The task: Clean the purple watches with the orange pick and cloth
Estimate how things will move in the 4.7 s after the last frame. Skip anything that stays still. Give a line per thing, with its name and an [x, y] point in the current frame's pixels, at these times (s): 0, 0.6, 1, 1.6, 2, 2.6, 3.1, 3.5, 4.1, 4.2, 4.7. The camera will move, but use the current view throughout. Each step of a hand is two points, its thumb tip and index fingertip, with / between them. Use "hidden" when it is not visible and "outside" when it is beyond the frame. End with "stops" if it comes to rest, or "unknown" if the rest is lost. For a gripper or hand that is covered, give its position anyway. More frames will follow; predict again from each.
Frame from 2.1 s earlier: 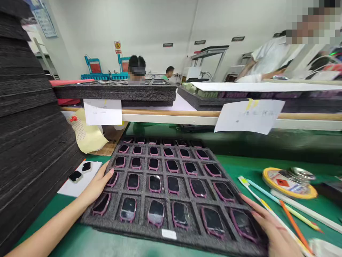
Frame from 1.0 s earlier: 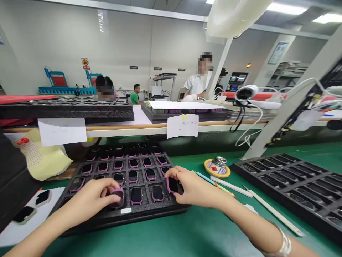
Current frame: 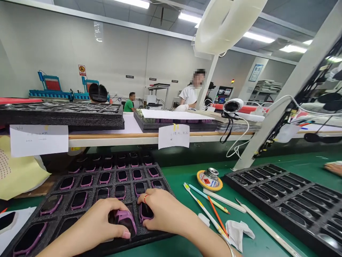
stack of purple watches: [134, 218] [127, 205] [126, 213] [133, 211] [133, 211] [133, 211] [132, 212] [128, 215] [129, 220] [129, 220] [135, 212]
left hand: [126, 232]/[130, 218] [124, 195]/[126, 195] [125, 186]/[134, 200] [139, 220]/[141, 202] [141, 230]/[142, 208] [141, 228]/[143, 205] [140, 228]/[145, 204] [143, 230]/[144, 211] [144, 232]/[141, 206] [143, 227]/[143, 205] [144, 238]/[139, 185]
right hand: [145, 224]/[138, 204] [136, 209]/[129, 188] [128, 220]/[119, 189] [123, 223]/[128, 184] [123, 227]/[127, 186] [123, 229]/[130, 180] [122, 230]/[133, 178] [121, 231]/[126, 185] [135, 201]/[123, 188] [127, 225]/[122, 188] [121, 229]/[134, 174]

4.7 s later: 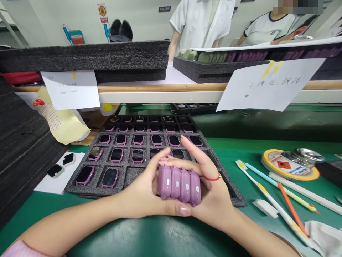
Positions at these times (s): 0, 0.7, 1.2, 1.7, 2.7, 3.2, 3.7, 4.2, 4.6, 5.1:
stack of purple watches: [179, 185] [176, 180] [173, 182] [169, 183] [162, 174] [158, 168] [165, 177] [164, 176] [165, 177] [167, 178]
orange pick: [293, 209] [293, 209] [293, 209] [293, 209] [293, 209] [301, 210] [337, 182] outside [227, 168] [210, 194]
left hand: [195, 220]/[180, 153] [177, 181]/[175, 174] [178, 183]/[176, 173] [189, 200]/[174, 174] [184, 193]/[167, 158] [184, 179]/[164, 149] [189, 194]/[177, 169] [184, 192]/[174, 169] [182, 198]/[175, 171] [182, 197]/[175, 172]
right hand: [161, 197]/[181, 140] [160, 190]/[175, 139] [160, 189]/[168, 148] [159, 190]/[163, 156] [167, 189]/[166, 161] [270, 176]/[273, 179] unknown

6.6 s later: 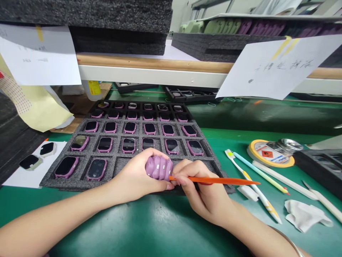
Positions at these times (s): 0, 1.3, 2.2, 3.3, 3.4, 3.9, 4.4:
orange pick: [215, 181] [213, 186] [244, 196] stops
small folded white cloth: [248, 193] [248, 193] [237, 176] [178, 177] [172, 177] [186, 170] [181, 184]
right hand: [177, 176]/[178, 183] [186, 179]/[186, 187] [235, 178]/[232, 174] [177, 176]/[169, 179] [177, 175]/[170, 179] [183, 170]/[181, 173] [174, 179]/[178, 185]

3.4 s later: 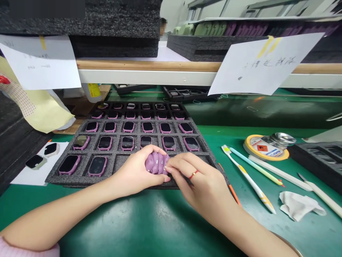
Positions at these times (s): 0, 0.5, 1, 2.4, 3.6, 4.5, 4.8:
stack of purple watches: [157, 163] [159, 164] [159, 164] [158, 164] [156, 161] [154, 167] [147, 167]
small folded white cloth: [168, 170] [181, 164] [177, 177] [180, 168] [169, 167] [227, 167] [227, 167]
left hand: [169, 179]/[165, 158] [172, 179]/[165, 157] [171, 177]/[167, 158] [171, 178]/[165, 157] [171, 177]/[163, 155] [178, 189]/[162, 149] [172, 178]/[162, 149]
right hand: [173, 168]/[166, 172] [178, 164]/[176, 166] [170, 173]/[174, 178] [176, 167]/[178, 170] [171, 166]/[169, 170] [166, 189]/[170, 136] [137, 179]/[136, 123]

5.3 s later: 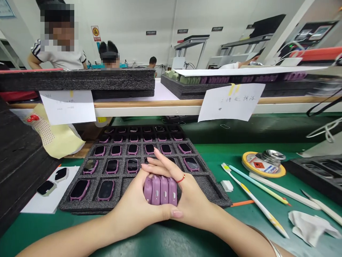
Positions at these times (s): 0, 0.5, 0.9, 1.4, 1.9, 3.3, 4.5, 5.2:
stack of purple watches: [161, 191] [163, 196] [166, 197] [159, 196] [164, 204] [164, 197] [154, 197] [142, 191]
orange pick: [242, 203] [242, 203] [242, 203] [242, 203] [242, 203] [242, 203] hidden [246, 214]
left hand: [184, 213]/[167, 168] [166, 175]/[171, 180] [159, 167]/[179, 182] [187, 217]/[181, 186] [177, 216]/[179, 189] [188, 227]/[179, 183] [174, 225]/[166, 186] [143, 178]/[155, 182]
right hand: [149, 210]/[154, 151] [150, 214]/[156, 150] [157, 206]/[159, 149] [152, 223]/[156, 163] [179, 158]/[154, 153] [154, 203]/[165, 151] unknown

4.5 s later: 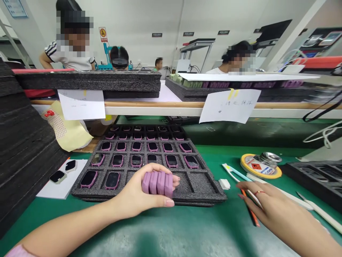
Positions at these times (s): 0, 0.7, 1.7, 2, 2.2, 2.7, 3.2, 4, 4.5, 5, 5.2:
stack of purple watches: [158, 183] [147, 179] [147, 183] stops
left hand: [174, 206]/[168, 176] [149, 168]/[159, 172] [143, 172]/[159, 171] [145, 171]/[157, 171] [145, 172]/[158, 171] [148, 168]/[158, 172] [151, 171]/[159, 170] [146, 160]/[157, 180] [147, 161]/[158, 177] [147, 162]/[161, 180] [146, 163]/[160, 176]

